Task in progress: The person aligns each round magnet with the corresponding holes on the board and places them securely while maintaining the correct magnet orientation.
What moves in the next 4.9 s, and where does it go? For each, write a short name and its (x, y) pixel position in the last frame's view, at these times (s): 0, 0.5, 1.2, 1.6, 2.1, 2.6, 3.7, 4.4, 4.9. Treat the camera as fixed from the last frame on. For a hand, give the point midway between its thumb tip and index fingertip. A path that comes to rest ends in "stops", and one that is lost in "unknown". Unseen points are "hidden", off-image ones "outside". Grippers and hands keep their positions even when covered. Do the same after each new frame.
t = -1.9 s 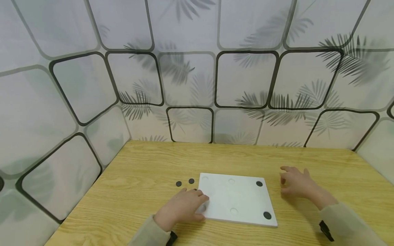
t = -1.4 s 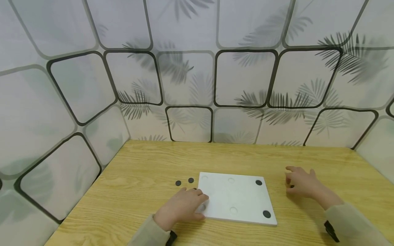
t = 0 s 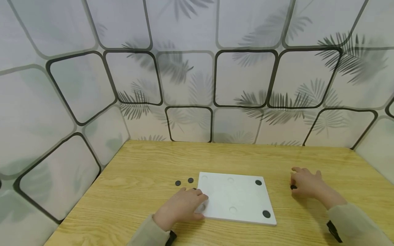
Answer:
round black magnet: (294, 187) (294, 188) (295, 190) (294, 190) (289, 190) (283, 190) (268, 193) (258, 195) (250, 196)
right hand: (292, 190) (295, 190) (297, 192) (297, 193) (291, 191) (285, 192) (269, 195) (260, 197) (252, 197)

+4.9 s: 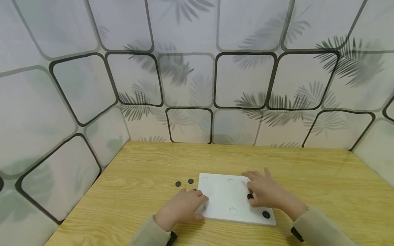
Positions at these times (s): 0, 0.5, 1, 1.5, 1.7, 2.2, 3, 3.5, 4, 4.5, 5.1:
round black magnet: (250, 197) (245, 199) (239, 200) (232, 202) (232, 202) (233, 204) (234, 208) stops
right hand: (252, 198) (247, 200) (241, 200) (235, 203) (234, 204) (235, 205) (236, 209) (236, 211) (236, 211) (236, 209) (234, 203)

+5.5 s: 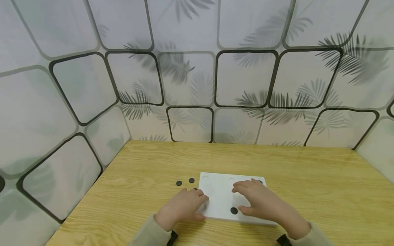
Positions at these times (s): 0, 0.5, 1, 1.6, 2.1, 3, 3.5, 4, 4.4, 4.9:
left hand: (207, 210) (207, 210) (207, 210) (207, 210) (207, 210) (206, 210) (205, 210) (200, 199) (197, 195) (197, 191)
right hand: (236, 199) (247, 200) (252, 203) (259, 210) (262, 215) (261, 210) stops

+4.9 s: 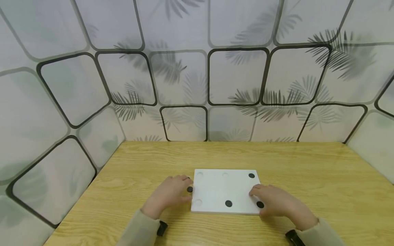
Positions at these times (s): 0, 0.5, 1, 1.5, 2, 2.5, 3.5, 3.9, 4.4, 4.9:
round black magnet: (190, 189) (190, 189) (190, 189) (191, 188) (191, 188) (191, 188) (190, 189) (189, 185) (195, 184) (209, 179)
left hand: (192, 190) (191, 190) (192, 188) (193, 189) (191, 188) (190, 189) (188, 191) (186, 188) (193, 186) (205, 181)

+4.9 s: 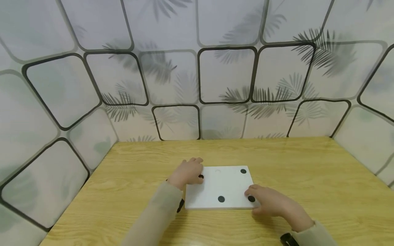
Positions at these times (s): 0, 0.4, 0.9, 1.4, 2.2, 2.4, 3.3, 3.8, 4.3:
round black magnet: (201, 176) (212, 175) (217, 173) stops
left hand: (198, 178) (208, 176) (214, 176) (219, 170) (217, 169) (218, 169) (218, 169) (216, 171) (200, 170)

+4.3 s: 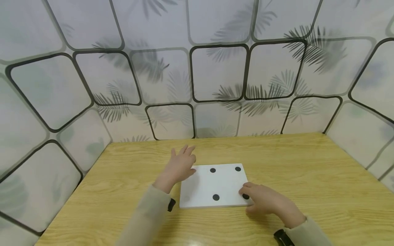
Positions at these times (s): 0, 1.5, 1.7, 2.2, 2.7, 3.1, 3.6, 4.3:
round black magnet: (163, 181) (163, 181) (163, 181) (163, 181) (164, 180) (165, 181) (164, 182) (174, 182)
left hand: (194, 169) (161, 181) (162, 180) (163, 182) (165, 180) (165, 181) (164, 184) (174, 183)

